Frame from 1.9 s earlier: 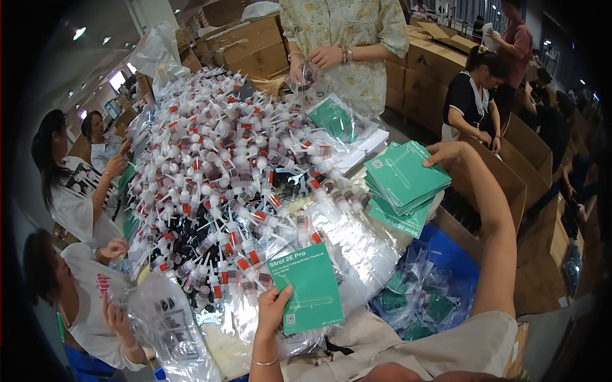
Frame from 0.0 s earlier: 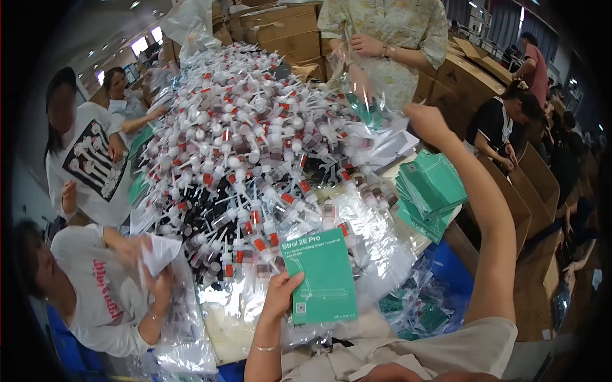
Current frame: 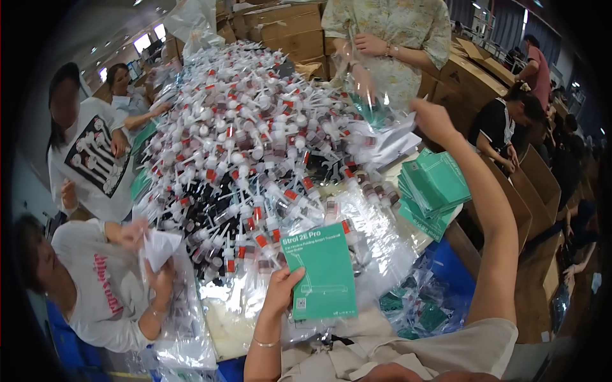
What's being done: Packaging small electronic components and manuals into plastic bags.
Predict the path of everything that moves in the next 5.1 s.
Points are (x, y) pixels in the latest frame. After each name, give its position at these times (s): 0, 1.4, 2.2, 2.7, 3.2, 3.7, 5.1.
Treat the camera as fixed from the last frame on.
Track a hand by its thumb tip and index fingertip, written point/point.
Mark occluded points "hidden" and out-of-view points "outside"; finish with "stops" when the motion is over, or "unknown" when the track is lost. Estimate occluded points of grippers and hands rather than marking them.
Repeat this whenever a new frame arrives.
green user manual: (318, 272) (325, 247) (348, 260) (327, 250) (338, 248) (394, 310) (365, 297)
white instruction sheet: (393, 142) (358, 261) (352, 277) (349, 259) (349, 257) (400, 312) (378, 300)
clear printed plastic bag: (371, 244) (371, 244) (371, 244) (371, 244) (371, 244) (321, 282) (329, 288)
left hand: (300, 271)/(307, 268) (293, 247)/(310, 252) (326, 253)/(333, 251) (310, 248)/(317, 244) (325, 264)/(328, 263) (332, 289)/(341, 258) (368, 310)/(383, 275)
right hand: (418, 115)/(413, 108) (421, 247)/(373, 225) (378, 259)/(360, 259) (397, 288)/(369, 269) (369, 258)/(370, 244) (427, 298)/(420, 288) (404, 289)/(398, 288)

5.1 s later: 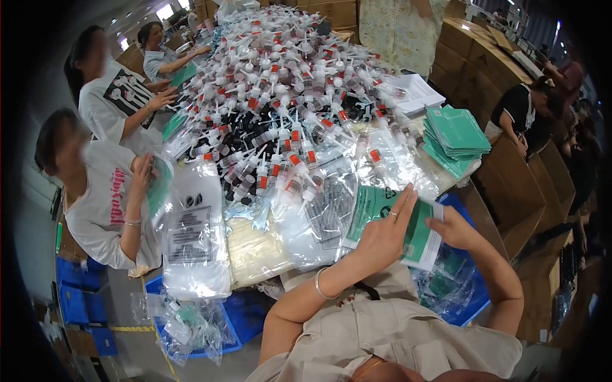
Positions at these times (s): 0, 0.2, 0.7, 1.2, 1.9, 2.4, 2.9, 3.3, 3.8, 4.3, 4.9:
green user manual: (390, 224) (378, 222) (384, 222) (381, 224) (350, 217) (351, 215) (340, 210) (328, 210) (335, 199) (347, 219) (351, 207)
white instruction sheet: (402, 229) (388, 228) (394, 227) (384, 228) (354, 221) (355, 219) (343, 215) (330, 215) hidden hidden (352, 212)
clear printed plastic bag: (356, 215) (357, 218) (363, 219) (368, 221) (351, 217) (351, 216) (341, 211) (326, 211) (332, 204) (346, 221) (349, 209)
small red-labeled bottle: (377, 159) (377, 159) (377, 159) (377, 159) (374, 159) (365, 150) (401, 227) hidden hidden hidden hidden
small flat metal wrench: hidden hidden hidden hidden hidden hidden hidden hidden (253, 225) (247, 215) (263, 163)
left hand: (393, 233)/(410, 193) (401, 239)/(421, 204) (403, 244)/(421, 203) (416, 239)/(429, 195) (371, 221)/(374, 190) (369, 216)/(373, 186) (366, 206)/(367, 168) (365, 208)/(361, 166) (364, 202)/(351, 174) (358, 201)/(350, 177) (353, 204)/(349, 176)
right hand: (427, 219)/(421, 219) (416, 219)/(408, 214) (421, 215)/(414, 215) (417, 219)/(410, 218) (376, 167)/(378, 152) (370, 154)/(362, 148) (391, 219)/(387, 220) (373, 198)/(368, 193) (269, 244)/(266, 241) (260, 218)/(258, 214) (279, 120)/(279, 116)

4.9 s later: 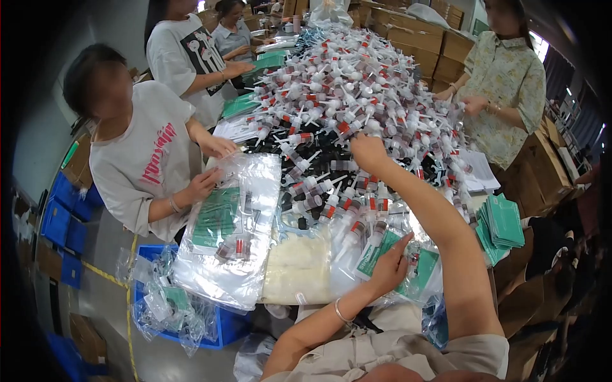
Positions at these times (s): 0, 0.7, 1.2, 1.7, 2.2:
green user manual: (400, 263) (399, 264) (402, 264) (413, 262) (401, 258)
clear printed plastic bag: (402, 265) (401, 265) (403, 266) (415, 263) (403, 258)
small flat metal wrench: (333, 190) (376, 139) (453, 229) hidden hidden
metal hex key: hidden (375, 136) (450, 220) hidden hidden
left hand: (402, 259)/(410, 234) (400, 256)/(407, 233) (405, 250)/(413, 220) (439, 255)/(460, 221) (408, 257)/(421, 229)
right hand: (357, 152)/(358, 149) (375, 125)/(371, 133) (450, 237)/(445, 238) (413, 270)/(404, 258) (432, 187)/(431, 184)

